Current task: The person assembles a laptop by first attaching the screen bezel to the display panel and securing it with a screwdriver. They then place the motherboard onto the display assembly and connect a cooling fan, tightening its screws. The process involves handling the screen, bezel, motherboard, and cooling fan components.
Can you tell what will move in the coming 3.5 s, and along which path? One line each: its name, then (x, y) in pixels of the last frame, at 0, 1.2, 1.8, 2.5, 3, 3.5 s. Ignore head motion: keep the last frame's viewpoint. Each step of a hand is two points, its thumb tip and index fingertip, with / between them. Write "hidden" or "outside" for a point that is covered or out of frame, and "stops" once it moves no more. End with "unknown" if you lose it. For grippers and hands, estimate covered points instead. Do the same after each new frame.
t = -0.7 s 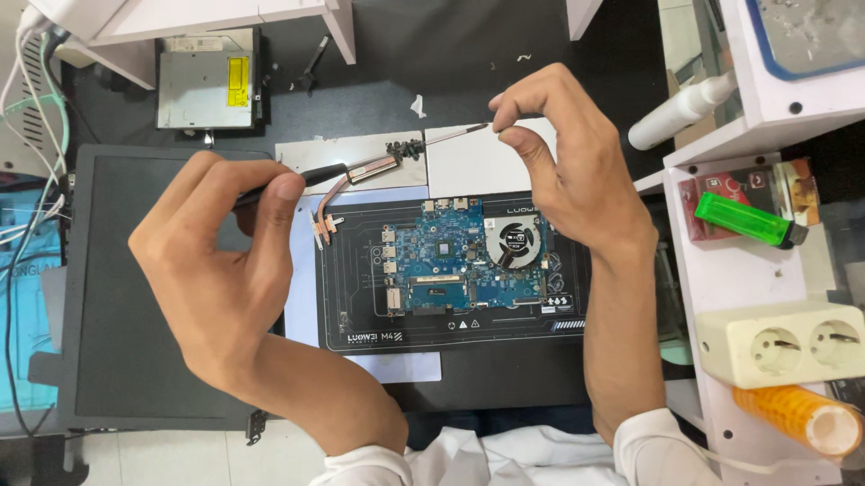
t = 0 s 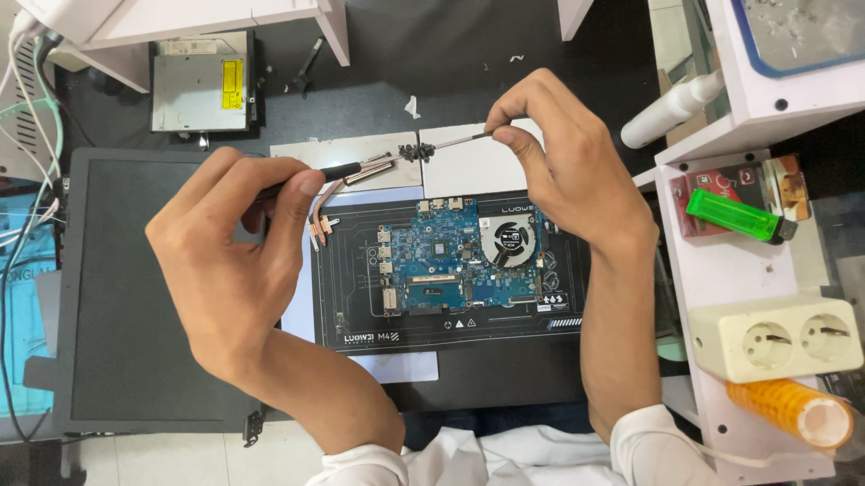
black-handled screwdriver: (319, 175) (433, 233) hidden hidden hidden hidden
left hand: (314, 171)/(298, 168) (452, 232)/(431, 238) (470, 234)/(451, 239) (478, 278)/(481, 262) stops
right hand: (497, 131)/(505, 121) (488, 244)/(484, 203) (487, 247)/(481, 209) (482, 235)/(482, 204) (483, 241)/(481, 206) (486, 232)/(478, 207)

